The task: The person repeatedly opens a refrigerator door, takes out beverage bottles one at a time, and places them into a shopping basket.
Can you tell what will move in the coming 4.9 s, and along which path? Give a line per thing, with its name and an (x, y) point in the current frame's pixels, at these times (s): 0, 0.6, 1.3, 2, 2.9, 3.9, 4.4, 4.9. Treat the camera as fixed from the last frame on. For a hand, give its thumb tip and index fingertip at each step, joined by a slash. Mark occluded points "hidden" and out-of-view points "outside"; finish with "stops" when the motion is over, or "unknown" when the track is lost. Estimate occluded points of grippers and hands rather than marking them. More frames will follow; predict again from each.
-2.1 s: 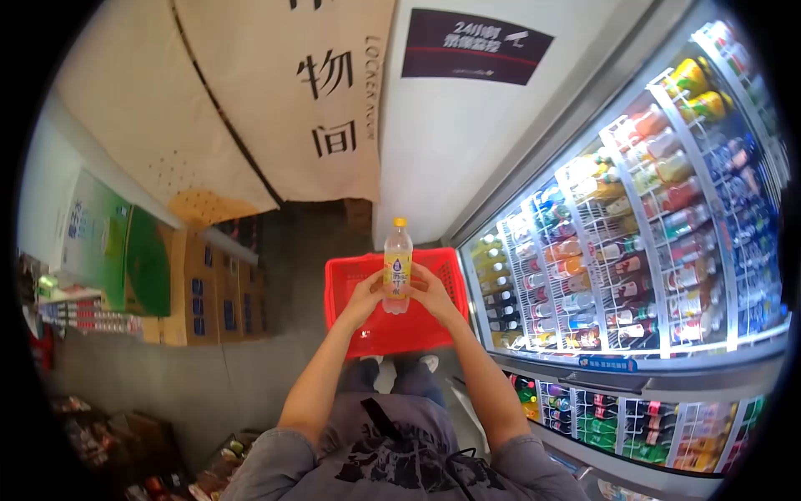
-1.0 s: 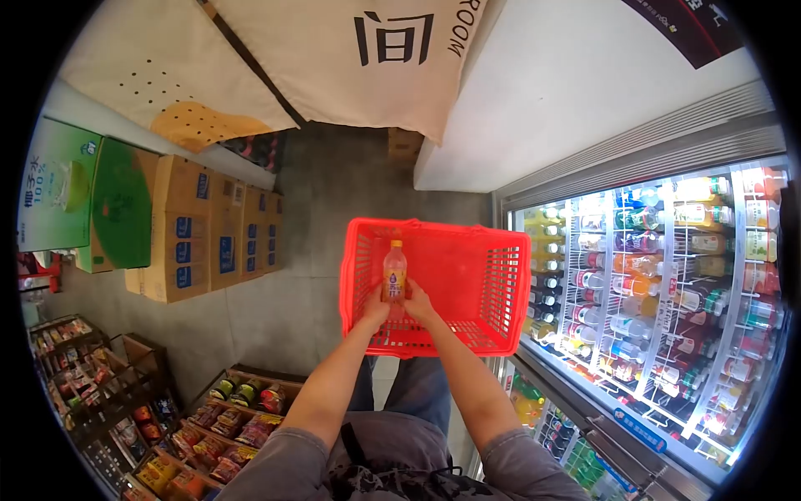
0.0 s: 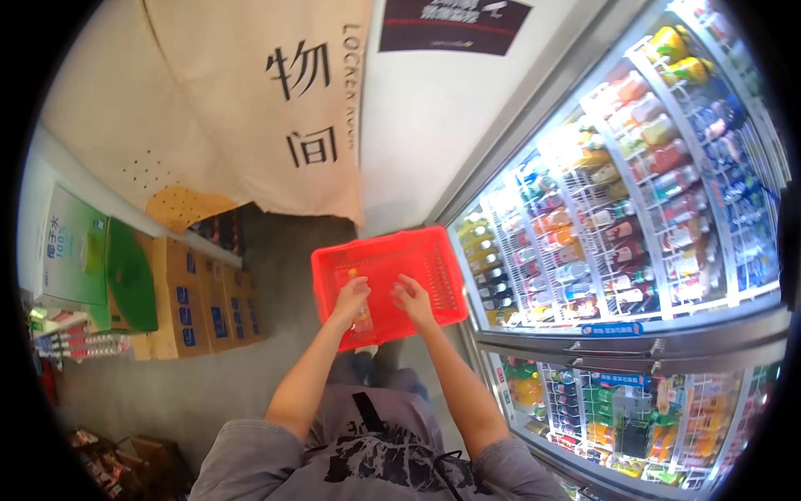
glass refrigerator door with metal frame: (619, 423) (619, 423) (681, 410) (675, 417) (620, 474) outside stops
left hand: (367, 290)/(367, 279) (581, 356)/(586, 344) (625, 380)/(627, 372) (635, 369)/(637, 366) outside/(563, 499) (645, 471)/(656, 462) (724, 379)/(723, 373) (738, 339)/(733, 335)
right hand: (397, 287)/(400, 276) (594, 365)/(597, 350) (648, 372)/(643, 376) (651, 359)/(637, 377) outside (642, 498)/(647, 491) (709, 419)/(708, 405) (732, 383)/(730, 364)

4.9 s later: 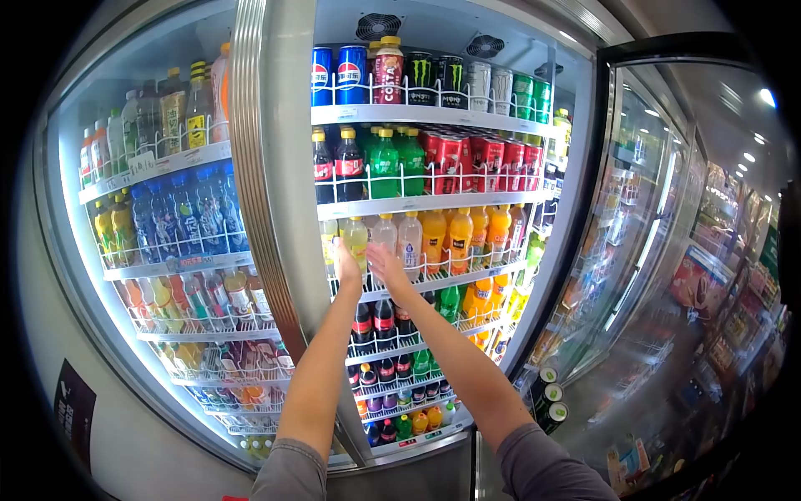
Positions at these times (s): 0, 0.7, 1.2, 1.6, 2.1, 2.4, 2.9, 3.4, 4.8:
yellow-label soda water bottle: (355, 244) (364, 249) (414, 301) (441, 380) (320, 483) outside outside outside outside
left hand: (337, 239)/(342, 237) (337, 254)/(351, 240) (403, 314)/(400, 279) (435, 394)/(425, 354) (310, 500)/(289, 462) outside/(218, 494) outside outside outside
right hand: (384, 244)/(368, 245) (388, 252)/(381, 240) (425, 302)/(437, 271) (457, 373)/(463, 343) (326, 480)/(318, 446) outside/(232, 476) outside/(183, 499) outside outside

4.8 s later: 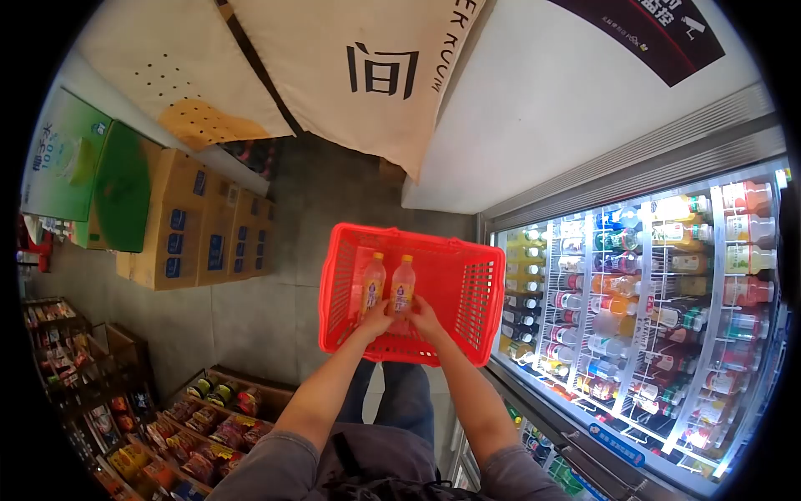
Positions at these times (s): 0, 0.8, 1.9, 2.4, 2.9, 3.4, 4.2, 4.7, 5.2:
glass refrigerator door with metal frame: (551, 466) (551, 466) (551, 466) (551, 466) outside hidden hidden hidden hidden
left hand: (402, 315)/(392, 301) (384, 325)/(387, 313) outside outside outside (585, 500)/(591, 495) outside outside outside
right hand: (401, 308)/(409, 293) (414, 305)/(423, 292) outside outside (628, 500)/(617, 500) (632, 498)/outside outside unknown

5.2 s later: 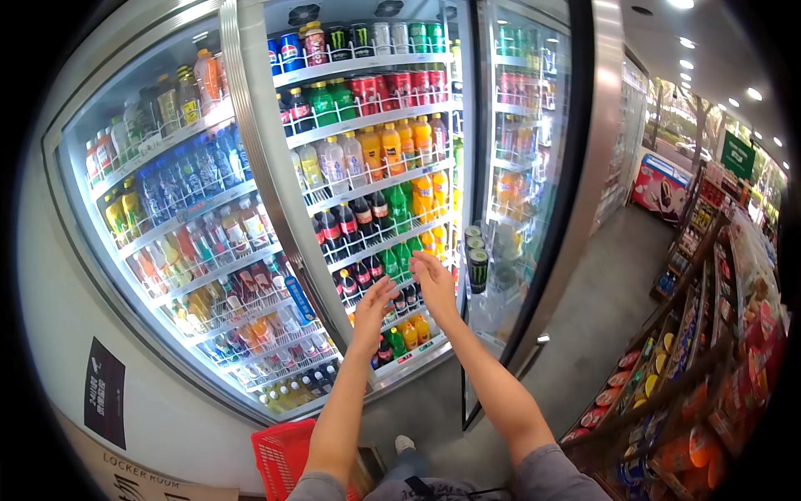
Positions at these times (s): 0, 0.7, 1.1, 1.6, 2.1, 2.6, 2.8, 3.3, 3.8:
pale pink-label soda water bottle: (333, 164) (333, 164) (333, 164) (333, 160) (329, 151) (350, 172) (354, 184) (336, 204) (277, 290)
left hand: (386, 294)/(387, 279) (323, 187)/(329, 184) (313, 158)/(323, 157) (313, 155)/(326, 154) (307, 152)/(323, 145) (338, 174)/(341, 164) (346, 190)/(343, 173) (326, 213)/(319, 199) (278, 307)/(257, 288)
right hand: (418, 264)/(415, 254) (358, 173)/(351, 175) (350, 153)/(343, 153) (346, 150)/(343, 155) (347, 150)/(344, 148) (353, 172)/(359, 153) (359, 183)/(366, 165) (344, 198)/(347, 182) (283, 278)/(278, 258)

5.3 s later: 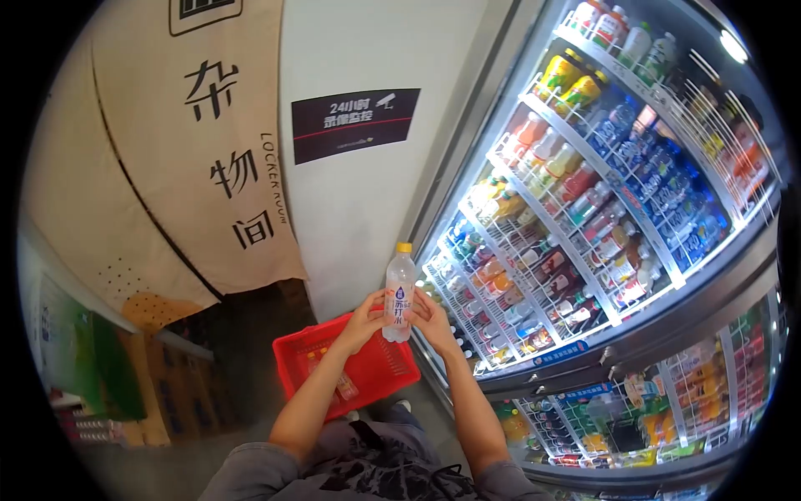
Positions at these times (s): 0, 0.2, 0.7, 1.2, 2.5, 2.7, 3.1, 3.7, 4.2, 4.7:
pale pink-label soda water bottle: (399, 294) (376, 301) (358, 350) (353, 356) (341, 364) (340, 362) (348, 367) stops
left hand: (394, 318)/(388, 291) (375, 322)/(367, 299) (365, 367)/(352, 353) (358, 369)/(346, 358) (350, 380)/(347, 374) (347, 379)/(347, 374) (344, 361)/(345, 355) (461, 343)/(465, 336) (579, 392)/(584, 384) (591, 379)/(596, 365)
right hand: (406, 315)/(413, 287) (387, 316)/(387, 292) (370, 357)/(364, 343) (363, 368)/(361, 352) (348, 377)/(347, 363) (349, 376)/(349, 364) (368, 356)/(367, 347) (473, 356)/(474, 343) (592, 413)/(599, 402) (602, 388)/(606, 383)

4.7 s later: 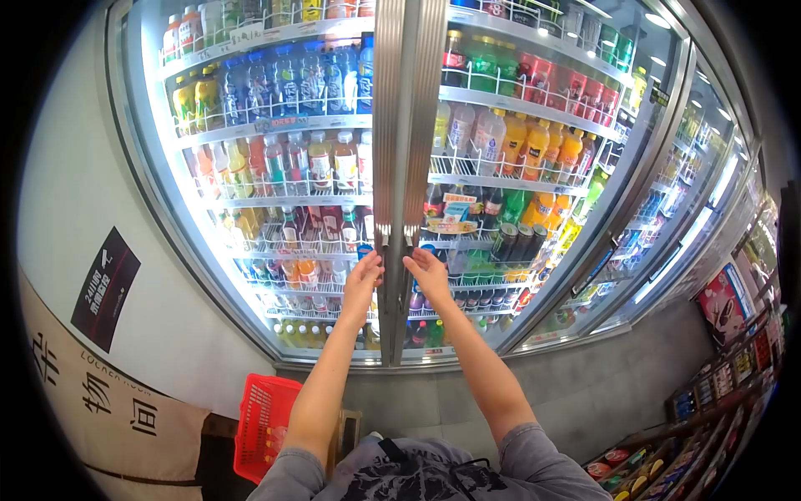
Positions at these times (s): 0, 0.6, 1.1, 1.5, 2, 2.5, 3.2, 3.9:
glass refrigerator door with metal frame: (511, 185) (515, 188) (522, 202) (536, 246) (615, 305) (704, 257) stops
left hand: (375, 268)/(373, 253) (365, 272)/(370, 261) (383, 283)/(388, 269) (432, 341)/(443, 326) (530, 425)/(547, 422) (522, 303)/(536, 300) (479, 163)/(485, 159) (477, 116)/(485, 127)
right hand: (405, 259)/(414, 249) (383, 250)/(403, 257) (419, 286)/(414, 301) (471, 371)/(458, 373) (579, 466)/(585, 459) (580, 338)/(576, 320) (515, 178)/(512, 171) (509, 137)/(498, 143)

